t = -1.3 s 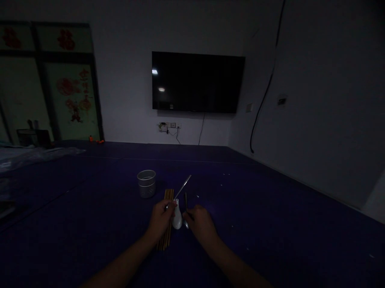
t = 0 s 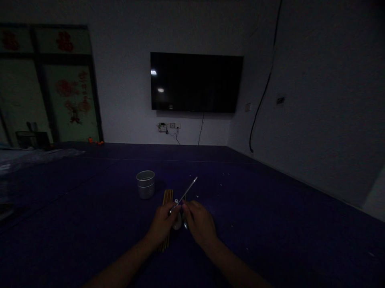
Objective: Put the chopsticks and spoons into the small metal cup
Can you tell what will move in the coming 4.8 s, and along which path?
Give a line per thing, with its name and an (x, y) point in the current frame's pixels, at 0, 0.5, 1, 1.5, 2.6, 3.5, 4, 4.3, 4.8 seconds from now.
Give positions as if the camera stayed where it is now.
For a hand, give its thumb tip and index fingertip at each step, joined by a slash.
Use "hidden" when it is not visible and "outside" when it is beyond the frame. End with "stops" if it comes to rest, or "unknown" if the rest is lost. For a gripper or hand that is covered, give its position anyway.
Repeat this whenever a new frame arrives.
metal spoon: (183, 195) (191, 198) (195, 195) (191, 196) (196, 207) (194, 211) stops
left hand: (182, 207)/(182, 214) (185, 217)/(189, 213) (186, 219)/(185, 226) (184, 220)/(182, 228) (184, 220)/(181, 230) (187, 222)/(184, 229) (186, 222)/(183, 230) (187, 221)/(183, 230) (184, 216)/(180, 226)
right hand: (184, 206)/(179, 204) (185, 205)/(182, 210) (191, 201)/(189, 211) (187, 202)/(183, 204) (195, 208)/(191, 211) (196, 211)/(193, 216) (196, 211)/(192, 216) (196, 210)/(191, 215) (195, 208)/(189, 211)

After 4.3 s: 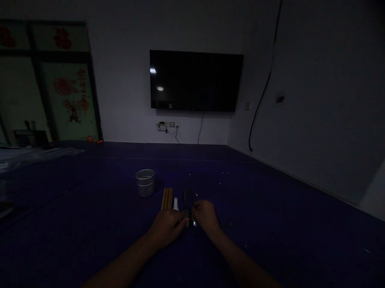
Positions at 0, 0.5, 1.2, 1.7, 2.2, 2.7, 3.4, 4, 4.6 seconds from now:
small metal cup: (145, 182) (145, 182) (145, 182) (145, 181) (175, 189) (206, 189) (213, 190) stops
left hand: (187, 219)/(183, 228) (184, 213)/(180, 224) (150, 184)/(139, 173) (148, 185)/(144, 182) (171, 200)/(171, 195) (174, 201)/(175, 189) (166, 203)/(163, 210) stops
right hand: (195, 208)/(191, 213) (194, 206)/(189, 209) (191, 203)/(186, 204) (191, 203)/(186, 203) (181, 207)/(191, 182) (197, 195)/(212, 182) (204, 193)/(218, 185) (205, 189)/(228, 176) (176, 219)/(170, 208)

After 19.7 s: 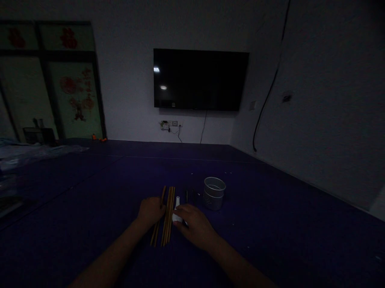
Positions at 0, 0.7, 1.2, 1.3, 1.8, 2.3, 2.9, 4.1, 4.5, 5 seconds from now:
bunch of wooden chopsticks: (159, 216) (158, 216) (158, 214) (160, 211) (175, 216) (183, 218) (243, 178) (231, 181) stops
left hand: (163, 206)/(160, 208) (163, 206)/(159, 210) (162, 204)/(159, 208) (163, 201)/(162, 208) (181, 202)/(179, 213) (186, 205)/(183, 219) (173, 199)/(171, 211) (174, 202)/(174, 211) (174, 202)/(174, 211) (172, 201)/(171, 205)
right hand: (175, 224)/(170, 215) (176, 223)/(170, 215) (175, 223)/(171, 215) (175, 222)/(170, 214) (187, 198)/(186, 215) (192, 194)/(190, 202) (237, 177)/(235, 179) (227, 179)/(226, 185) (227, 179)/(225, 184) (235, 182)/(246, 173)

